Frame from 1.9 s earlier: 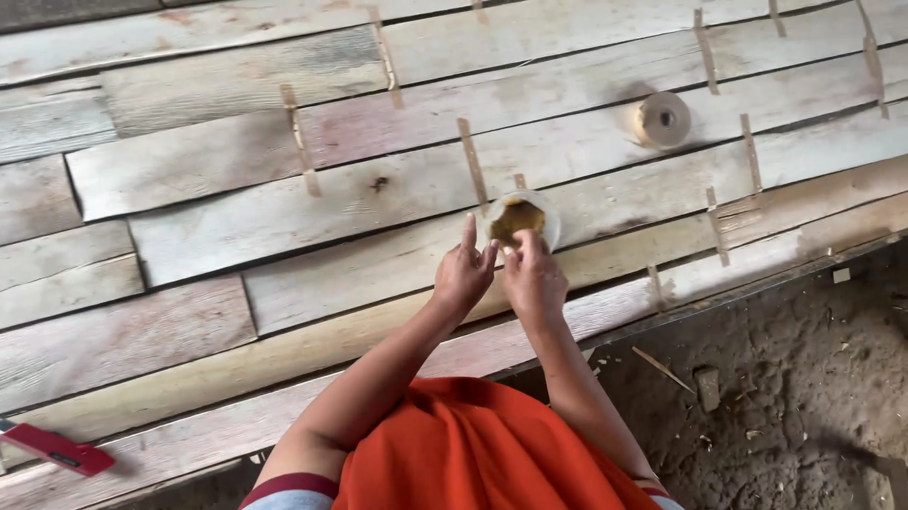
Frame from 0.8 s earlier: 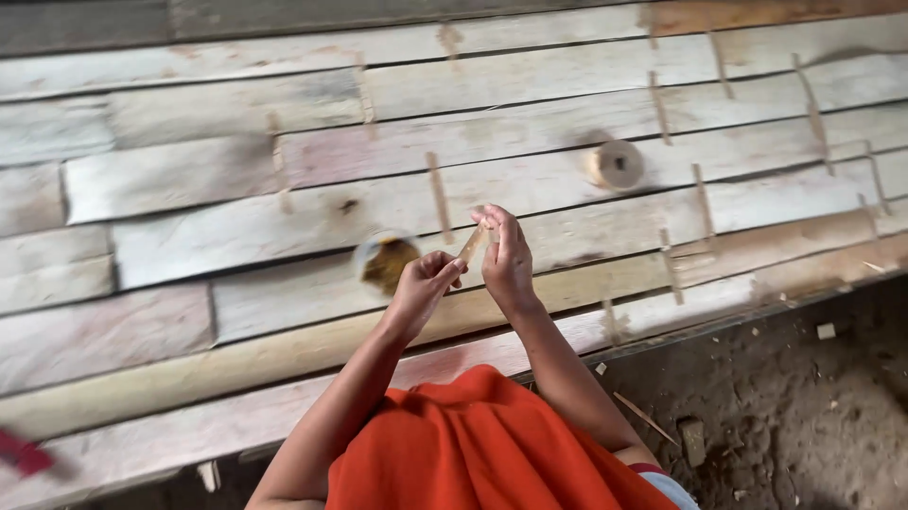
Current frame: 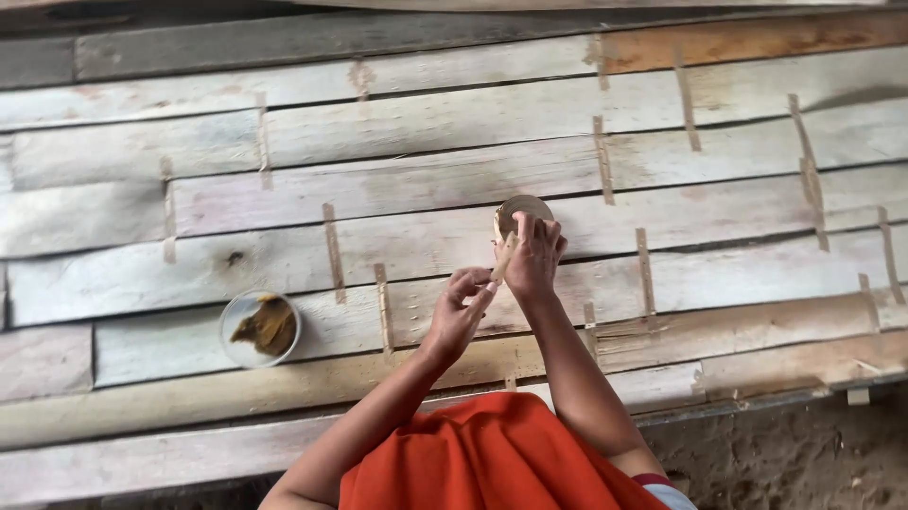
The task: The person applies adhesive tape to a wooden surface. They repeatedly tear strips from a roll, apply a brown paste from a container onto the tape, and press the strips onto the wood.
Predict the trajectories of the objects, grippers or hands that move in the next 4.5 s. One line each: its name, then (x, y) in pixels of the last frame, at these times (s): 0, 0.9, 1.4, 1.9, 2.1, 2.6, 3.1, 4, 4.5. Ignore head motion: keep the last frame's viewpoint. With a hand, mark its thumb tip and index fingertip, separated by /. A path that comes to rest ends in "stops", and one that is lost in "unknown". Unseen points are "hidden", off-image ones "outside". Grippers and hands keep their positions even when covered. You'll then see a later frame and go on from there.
roll of brown paper tape: (522, 221) (160, 349) (182, 347) stops
short brown tape strip: (504, 258) outside (232, 307) (189, 328) (189, 328) (159, 340) (185, 342) (124, 328) outside
left hand: (493, 286)/(495, 282) (61, 379)/(68, 362) (251, 331)/(257, 318) (201, 339)/(202, 295) (196, 351)/(198, 294) (141, 345)/(158, 289) (190, 354)/(173, 290) (227, 378)/(235, 323) (29, 352)/(33, 347)
right hand: (504, 244)/(515, 219) (126, 361)/(127, 343) (258, 321)/(255, 301) (237, 374)/(193, 329) (237, 367)/(203, 326) (257, 320)/(241, 302) (236, 345)/(251, 350) (204, 326)/(216, 326) (38, 383)/(51, 367)

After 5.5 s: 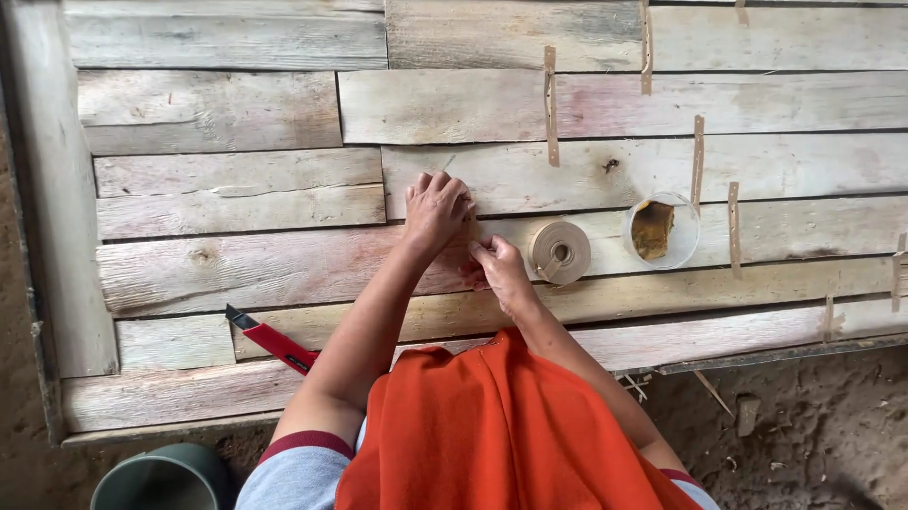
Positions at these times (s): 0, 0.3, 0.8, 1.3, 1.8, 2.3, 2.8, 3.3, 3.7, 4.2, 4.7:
left hand: (469, 205)/(462, 200) (466, 203)/(461, 198) (470, 211)/(475, 209) (471, 229)/(479, 203) (470, 239)/(477, 202) (472, 252)/(474, 190) (471, 250)/(462, 181) (470, 250)/(463, 181) (470, 237)/(478, 197) (439, 236)/(454, 173) (448, 243)/(446, 175)
right hand: (469, 244)/(469, 249) (468, 243)/(469, 249) (468, 239)/(467, 249) (472, 246)/(471, 258) (475, 253)/(475, 266) (478, 226)/(497, 200) (467, 218)/(499, 199) (467, 204)/(503, 189) (465, 252)/(483, 191) (502, 182)/(503, 159) (456, 163)/(448, 141)

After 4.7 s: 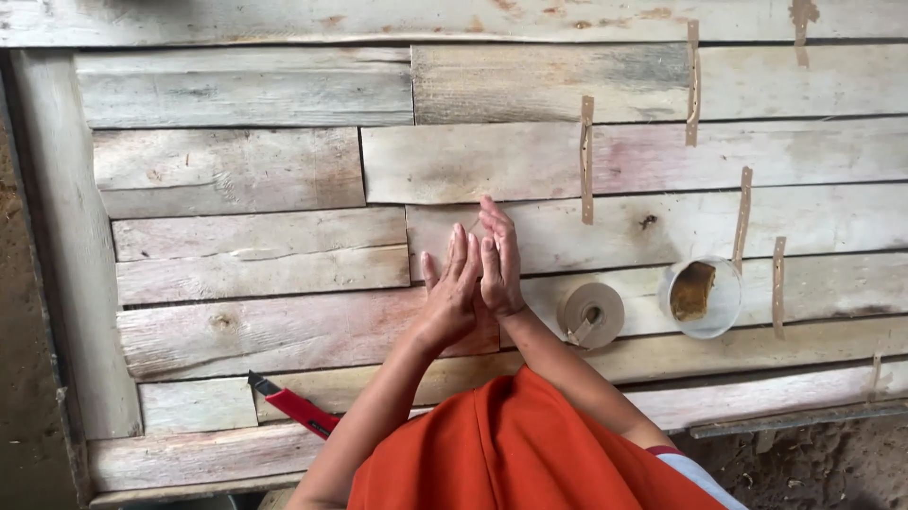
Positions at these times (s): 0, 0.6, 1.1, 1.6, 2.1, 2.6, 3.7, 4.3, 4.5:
roll of brown paper tape: (590, 313) (590, 313) (590, 313) (589, 306) (589, 357) (627, 388) (636, 389) (619, 455) (611, 457)
long brown tape strip: hidden hidden hidden hidden hidden hidden (742, 383) (691, 456) (706, 432)
left hand: (475, 306)/(474, 238) (471, 306)/(489, 258) (468, 312)/(488, 257) (480, 319)/(494, 258) (578, 352)/(569, 312) (600, 371)/(597, 353) (620, 388)/(616, 345) (700, 490)/(681, 437) (694, 488)/(666, 429)
right hand: (488, 238)/(480, 213) (546, 254)/(544, 250) (491, 325)/(512, 276) (561, 335)/(577, 310) (637, 356)/(620, 335) (685, 435)/(707, 398) (842, 387)/(826, 371) (713, 453)/(688, 440) (734, 403)/(719, 400)

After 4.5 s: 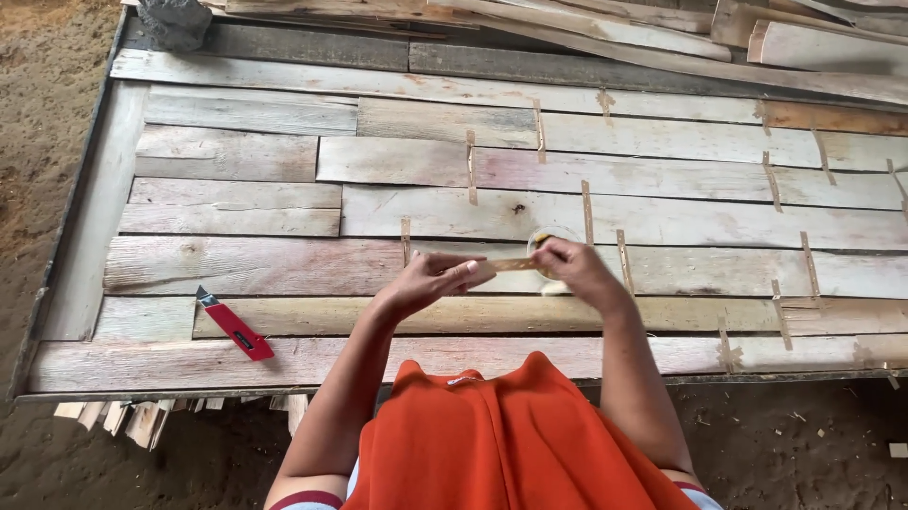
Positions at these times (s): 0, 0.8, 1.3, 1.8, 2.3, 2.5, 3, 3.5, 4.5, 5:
roll of brown paper tape: (440, 269) (424, 265) (425, 266) (433, 269) (430, 271) (435, 269) (437, 272) (465, 266) (506, 193) (500, 196)
long brown tape strip: (511, 265) (523, 266) (518, 257) (594, 288) (557, 303) (589, 281) (560, 303) (613, 282) (571, 260) (561, 259)
left hand: (480, 263)/(483, 261) (449, 260)/(451, 256) (452, 259)/(452, 255) (467, 265)/(467, 262) (467, 270)/(464, 268) (471, 267)/(470, 267) (468, 269)/(465, 272) (501, 266)/(496, 266) (528, 207)/(531, 182) (560, 210)/(576, 227)
right hand: (533, 253)/(533, 266) (559, 233)/(573, 219) (557, 249)/(559, 249) (487, 269)/(488, 273) (547, 248)/(546, 237) (478, 277)/(480, 275) (520, 262)/(518, 241) (489, 276)/(499, 260) (585, 196)/(567, 197) (615, 177)/(589, 174)

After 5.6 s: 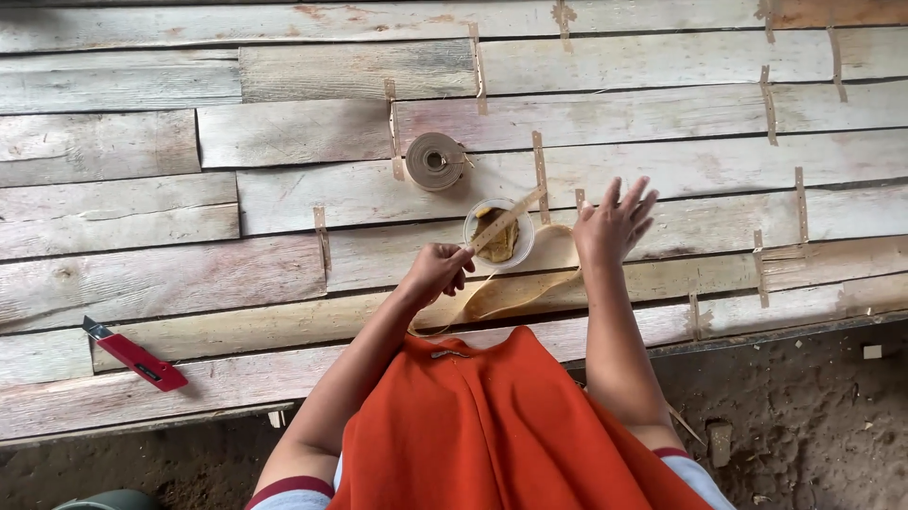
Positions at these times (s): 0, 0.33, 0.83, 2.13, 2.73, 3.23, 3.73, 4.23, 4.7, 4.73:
long brown tape strip: (511, 297) (490, 304) (525, 295) (391, 337) (407, 329) (411, 328) (410, 324) stops
left hand: (474, 253)/(474, 272) (473, 252)/(476, 269) (478, 260)/(482, 286) (299, 291)/(321, 283) (278, 283)/(286, 260) (298, 305)/(316, 275) (294, 302)/(319, 270) (319, 291)/(324, 267) (322, 304)/(321, 267) (323, 304)/(321, 267)
right hand: (583, 210)/(606, 181) (477, 287)/(474, 240) (486, 271)/(478, 241) (289, 327)/(296, 319) (306, 292)/(303, 303) (314, 295)/(313, 308) (304, 308)/(305, 321) (309, 314)/(311, 327) (299, 317)/(301, 332) (299, 317)/(300, 332)

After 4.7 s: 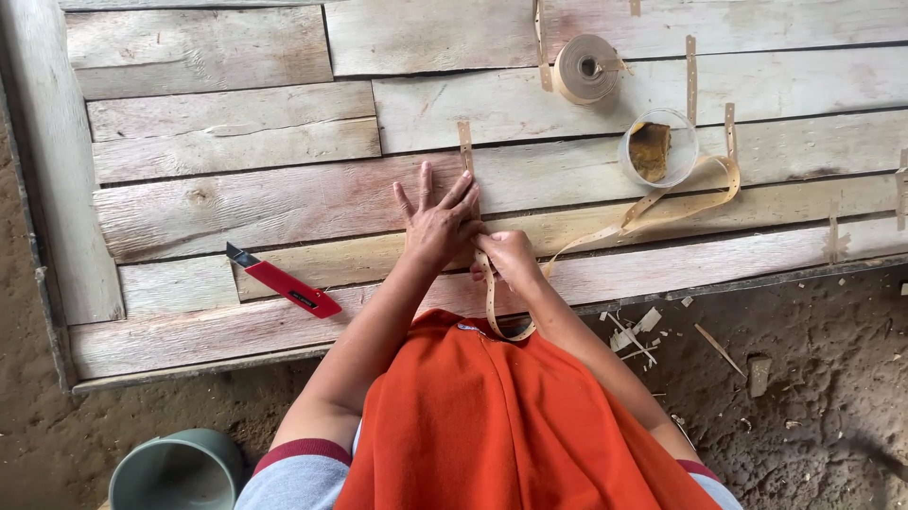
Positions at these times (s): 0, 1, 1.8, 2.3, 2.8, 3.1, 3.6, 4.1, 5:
long brown tape strip: (592, 238) (598, 239) (620, 227) (632, 223) (654, 226) (641, 219) (623, 213) (646, 234) (646, 234)
left hand: (480, 227)/(477, 187) (482, 247)/(483, 186) (490, 274)/(493, 232) (491, 292)/(492, 233) (489, 293)/(489, 230) (492, 296)/(486, 226) (489, 292)/(483, 224) (491, 296)/(472, 217) (491, 259)/(490, 226)
right hand: (470, 238)/(471, 255) (475, 278)/(476, 293) (483, 299)/(484, 310) (491, 300)/(489, 316) (555, 194)/(580, 177) (467, 202)/(504, 172) (543, 105)/(583, 84) (474, 232)/(502, 169) (479, 290)/(503, 228)

